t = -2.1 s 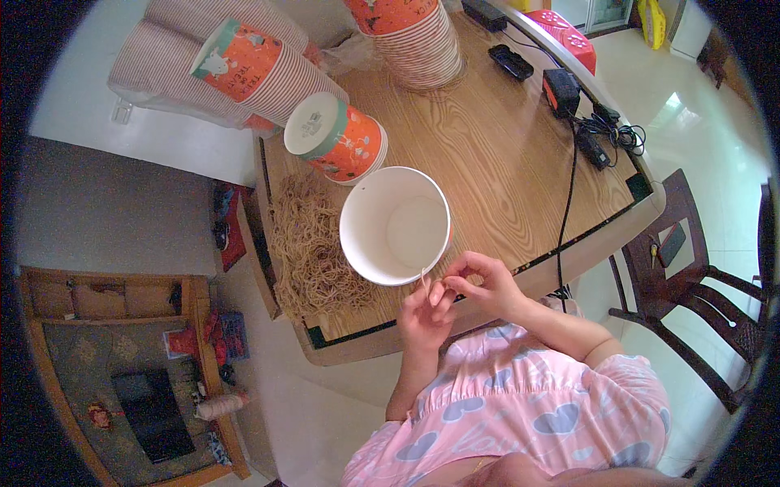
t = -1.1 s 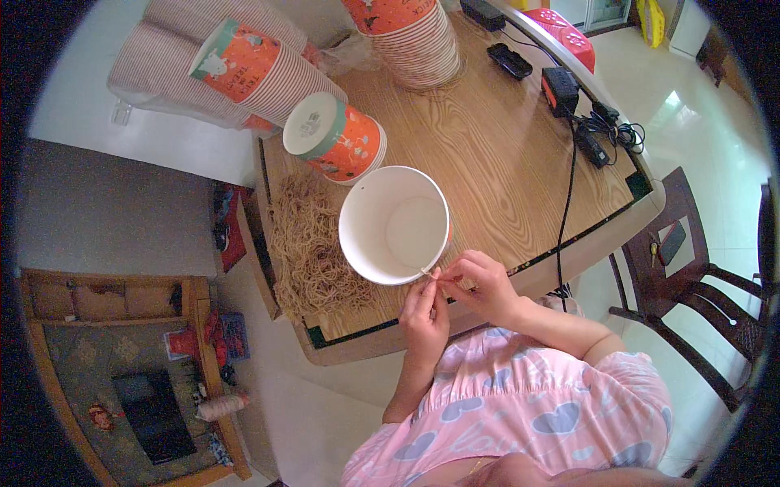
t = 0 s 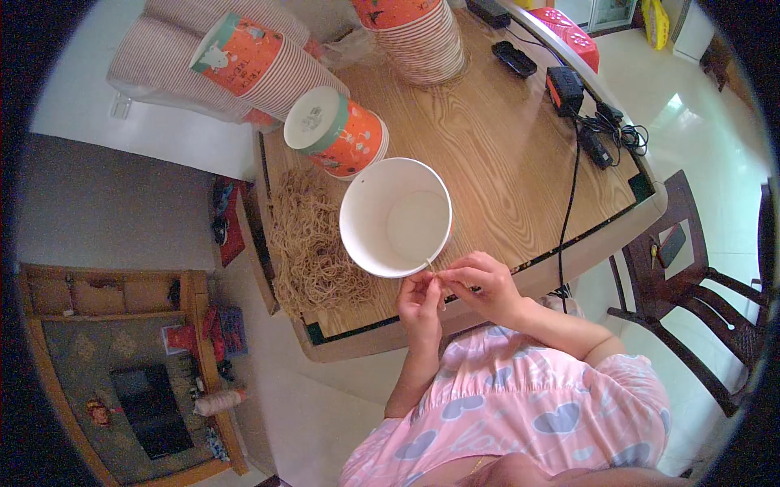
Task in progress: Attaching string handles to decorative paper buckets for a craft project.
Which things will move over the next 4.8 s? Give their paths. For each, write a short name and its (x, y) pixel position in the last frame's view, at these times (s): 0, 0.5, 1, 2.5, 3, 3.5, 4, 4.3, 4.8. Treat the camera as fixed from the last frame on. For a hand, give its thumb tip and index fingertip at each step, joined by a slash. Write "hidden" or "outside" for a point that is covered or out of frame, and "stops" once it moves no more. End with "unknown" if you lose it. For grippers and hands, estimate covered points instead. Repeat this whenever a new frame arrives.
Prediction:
orange paper bucket with white interior: (396, 217) (396, 217) (396, 217) (403, 213) (403, 213) (404, 218) (406, 215) (410, 212) (412, 210)
piece of jute twine: (438, 274) (439, 274) (437, 273) (441, 272) (445, 271) (453, 271) (448, 271) (451, 267) (451, 260)
left hand: (433, 277)/(429, 275) (436, 280)/(433, 276) (432, 278)/(436, 275) (438, 273)/(437, 272) (456, 283)/(454, 279) (459, 287)/(457, 280) (444, 275)/(441, 269) (443, 273)/(442, 267) (436, 272)/(439, 272)
right hand: (453, 285)/(448, 275) (457, 283)/(449, 273) (447, 270)/(440, 267) (451, 275)/(452, 272) (454, 271)/(456, 267) (455, 277)/(456, 273) (458, 281)/(459, 272) (462, 276)/(460, 269) (471, 260)/(472, 258)

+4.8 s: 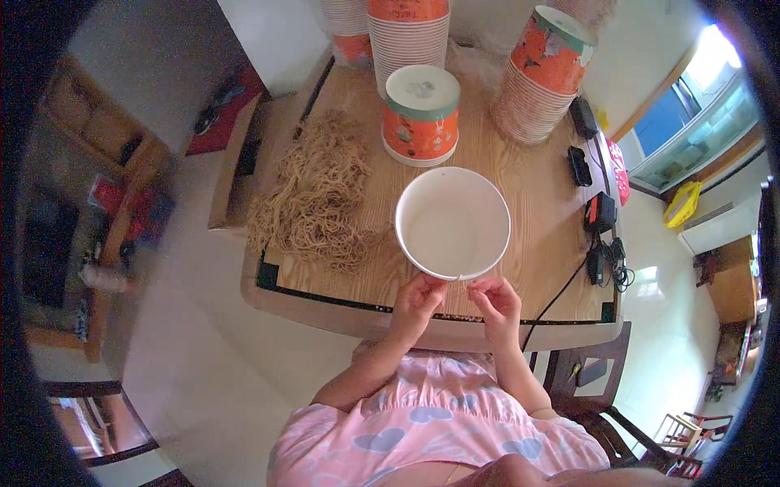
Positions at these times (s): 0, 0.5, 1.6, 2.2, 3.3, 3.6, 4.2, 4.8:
piece of jute twine: (459, 282) (459, 295) (456, 299) (457, 290) (453, 296) (447, 300) (454, 292) (452, 292)
left hand: (444, 286)/(445, 287) (454, 308)/(454, 297) (445, 284)/(459, 295) (436, 281)/(434, 290) (444, 319)/(448, 316) (434, 320)/(439, 321) (429, 303)/(434, 299) (438, 294)/(443, 294)
right hand: (473, 293)/(476, 291) (463, 297)/(465, 293) (456, 312)/(455, 308) (467, 291)/(467, 290) (460, 289)/(454, 282) (457, 291)/(455, 293) (462, 295)/(464, 292) (457, 304)/(456, 300)

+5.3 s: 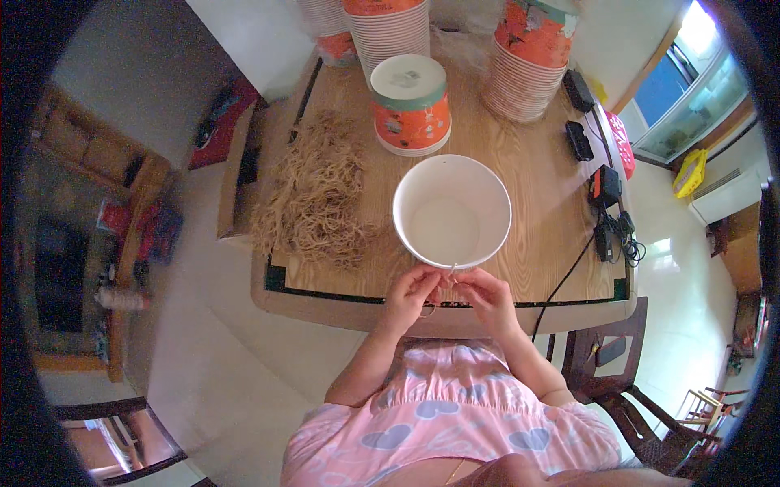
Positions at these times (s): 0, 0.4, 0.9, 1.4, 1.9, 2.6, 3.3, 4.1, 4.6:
left hand: (439, 276)/(444, 270) (453, 280)/(460, 280) (430, 276)/(441, 281) (427, 273)/(443, 281) (443, 282)/(447, 284) (446, 288)/(436, 272) (428, 281)/(428, 277) stops

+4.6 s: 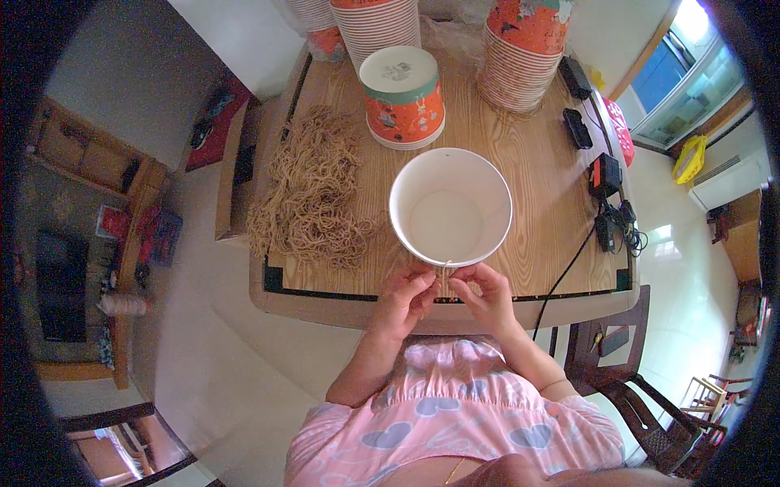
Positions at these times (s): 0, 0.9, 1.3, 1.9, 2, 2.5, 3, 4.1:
left hand: (426, 273)/(428, 271) (431, 280)/(426, 266) (435, 294)/(439, 292) (435, 302)/(441, 297) (435, 301)/(443, 296) (442, 283)/(440, 275) (447, 285)/(441, 283) (449, 286)/(444, 281)

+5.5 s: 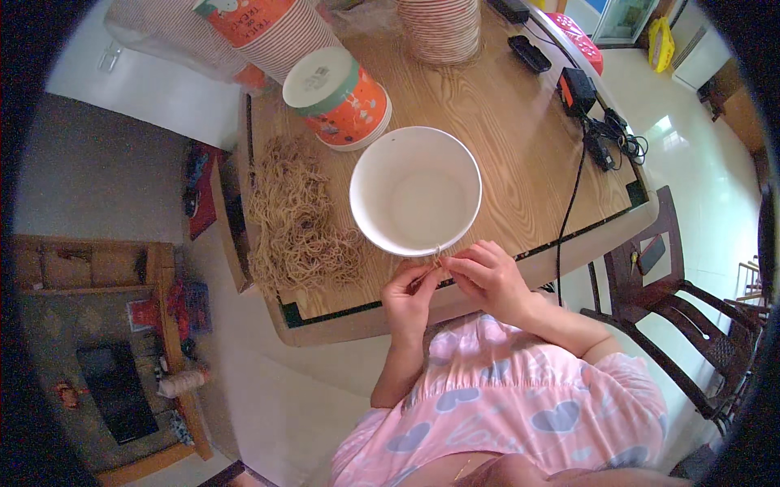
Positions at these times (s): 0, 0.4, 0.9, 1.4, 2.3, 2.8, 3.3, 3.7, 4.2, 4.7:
orange paper bucket with white interior: (416, 191) (415, 191) (415, 191) (416, 192) (417, 190) (412, 193) (414, 191) (417, 189) (432, 186) (445, 171)
piece of jute twine: (438, 263) (436, 263) (437, 264) (439, 262) (439, 263) (443, 259) (449, 260) (458, 251) (454, 252) (454, 244)
left hand: (437, 272)/(435, 266) (435, 269)/(433, 264) (432, 269)/(429, 266) (436, 266)/(434, 262) (447, 271)/(443, 268) (454, 279)/(452, 267) (456, 265)/(450, 256) (446, 258)/(444, 254) (442, 256)/(439, 253) (443, 242)/(439, 235)
right hand: (458, 281)/(448, 263) (457, 281)/(447, 264) (448, 273)/(449, 273) (450, 267)/(446, 264) (444, 265)/(442, 256) (446, 264)/(446, 253) (462, 270)/(465, 265) (470, 259)/(473, 256) (474, 249)/(474, 246) (463, 251)/(463, 246)

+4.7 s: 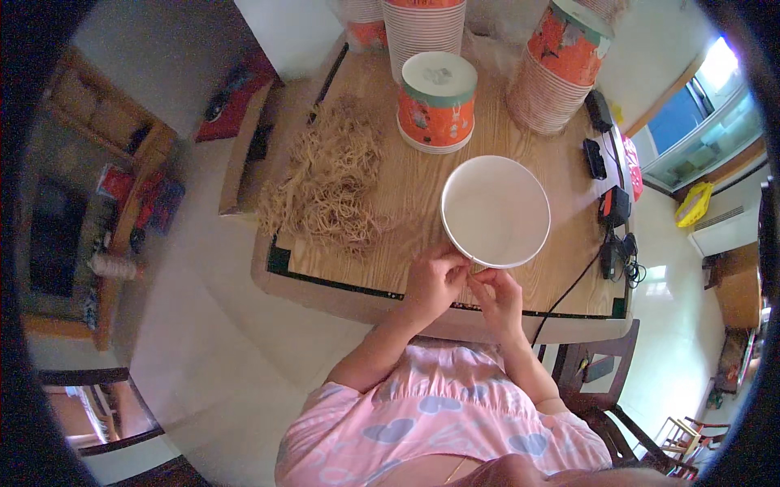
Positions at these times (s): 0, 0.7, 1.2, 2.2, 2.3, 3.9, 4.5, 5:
orange paper bucket with white interior: (495, 212) (487, 208) (484, 207) (484, 205) (482, 206) (472, 201) (531, 225) (483, 208)
piece of jute twine: (470, 274) (480, 267) (470, 270) (471, 263) (471, 264) (455, 269) (469, 284) (470, 279)
left hand: (464, 267)/(464, 259) (473, 273)/(470, 268) (467, 279)/(467, 272) (459, 262)/(458, 258) (460, 263)/(459, 258) (457, 258)/(456, 253) (449, 241)/(447, 244) (467, 269)/(470, 266)
right hand: (472, 283)/(475, 279) (488, 277)/(489, 269) (475, 275)/(469, 267) (477, 272)/(476, 269) (476, 272)/(475, 269) (459, 279)/(460, 282) (469, 290)/(471, 290) (465, 295)/(465, 291)

